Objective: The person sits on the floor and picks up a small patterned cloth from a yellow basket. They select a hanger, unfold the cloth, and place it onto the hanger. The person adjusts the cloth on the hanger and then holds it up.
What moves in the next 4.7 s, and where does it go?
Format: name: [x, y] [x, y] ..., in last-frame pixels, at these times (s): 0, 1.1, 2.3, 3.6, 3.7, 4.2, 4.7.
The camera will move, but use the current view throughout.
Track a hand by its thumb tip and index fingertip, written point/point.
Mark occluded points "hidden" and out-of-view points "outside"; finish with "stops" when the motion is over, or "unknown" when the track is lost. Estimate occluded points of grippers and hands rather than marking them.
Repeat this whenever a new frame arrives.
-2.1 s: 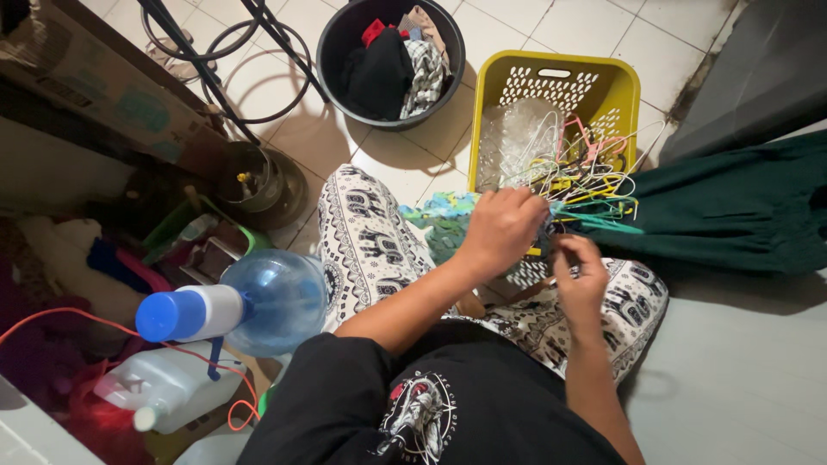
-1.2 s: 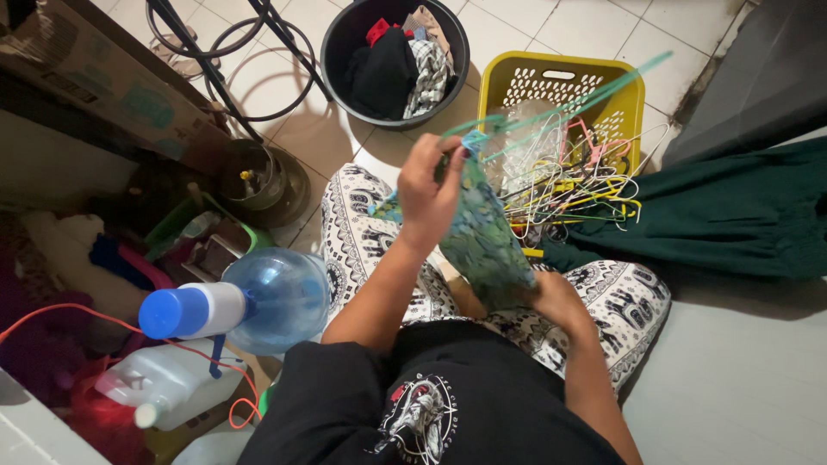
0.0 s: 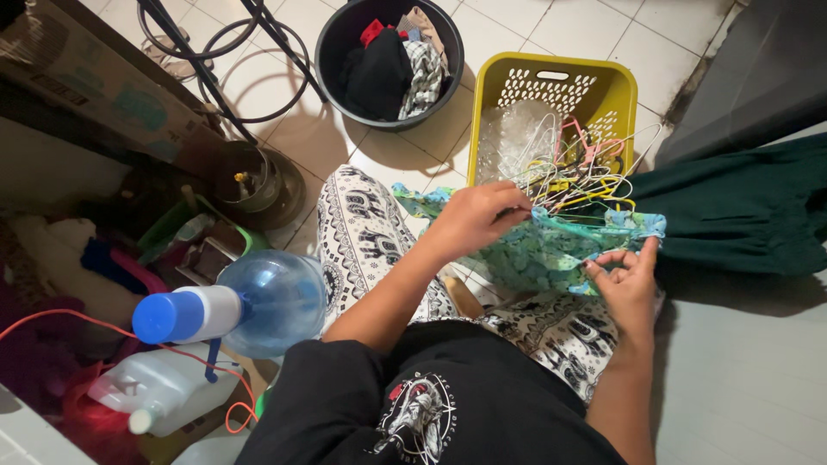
blue-green floral cloth: [543, 252] [565, 252] [579, 253] [603, 229] [608, 228] [623, 224] [593, 182]
teal wire hanger: [566, 226] [557, 236] [547, 243] [545, 200] [549, 198] [545, 218] [535, 185]
left hand: [525, 216]/[525, 210] [520, 223]/[520, 215] [513, 223]/[512, 215] [534, 219]/[532, 216] [534, 217]/[531, 215] [541, 225]/[540, 222] [517, 200]/[514, 202]
right hand: [589, 264]/[654, 228] [613, 260]/[685, 233] [625, 265]/[710, 253] [604, 242]/[684, 232] [609, 241]/[688, 233] [577, 244]/[637, 226] [562, 252]/[572, 230]

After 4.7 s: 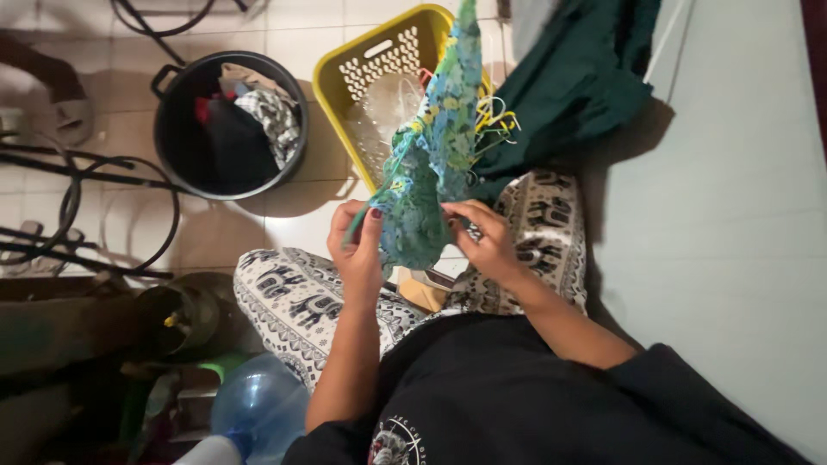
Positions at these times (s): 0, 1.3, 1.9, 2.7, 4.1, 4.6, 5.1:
blue-green floral cloth: [433, 155] [487, 89] [607, 22] [461, 124] [496, 208] [479, 184] [452, 212]
teal wire hanger: [388, 187] [473, 60] [464, 60] [452, 60] [476, 115] [484, 63] [460, 145]
left hand: [377, 212]/[377, 214] [396, 222]/[397, 214] [401, 227]/[404, 223] [464, 250]/[434, 208] [354, 216]/[346, 203] [312, 206]/[325, 203] [281, 202]/[299, 198]
right hand: [452, 226]/[445, 205] [558, 117]/[549, 123] [646, 12]/[633, 27] [447, 190]/[443, 190] [613, 201]/[608, 194] [620, 182]/[619, 175] [592, 203]/[588, 197]

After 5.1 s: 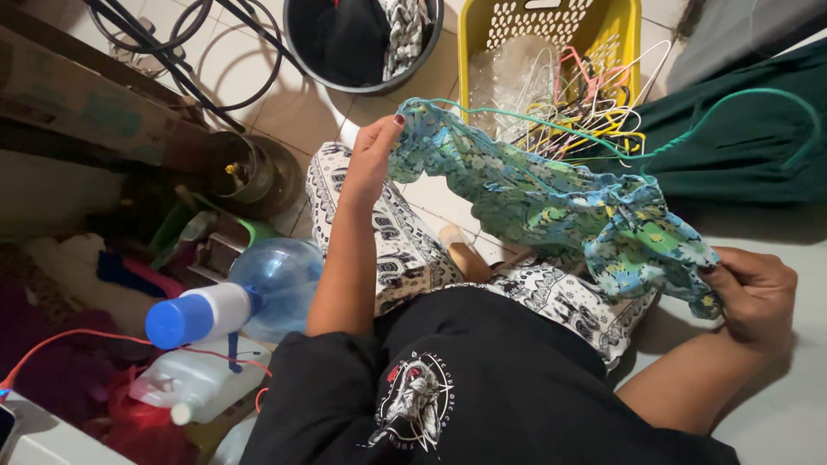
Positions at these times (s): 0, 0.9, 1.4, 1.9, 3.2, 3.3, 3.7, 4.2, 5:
blue-green floral cloth: [556, 207] [546, 214] [546, 214] [512, 224] [512, 183] [513, 182] [509, 185] [523, 204] [518, 196]
teal wire hanger: [601, 145] [590, 176] [577, 175] [518, 177] [607, 161] [609, 162] [592, 174] [574, 173] [573, 156]
left hand: [399, 122]/[414, 126] [401, 126]/[412, 124] [412, 138]/[423, 139] [486, 175]/[491, 180] [367, 115]/[372, 114] [376, 117]/[380, 117] [370, 122]/[377, 107] [443, 151]/[453, 136] [417, 128]/[408, 97]
right hand: [703, 264]/[700, 256] [694, 274]/[687, 265] [685, 271]/[681, 262] [602, 263]/[595, 251] [642, 254]/[636, 246] [639, 254]/[634, 247] [635, 263]/[630, 251] [629, 265]/[624, 252] [628, 258]/[622, 245]

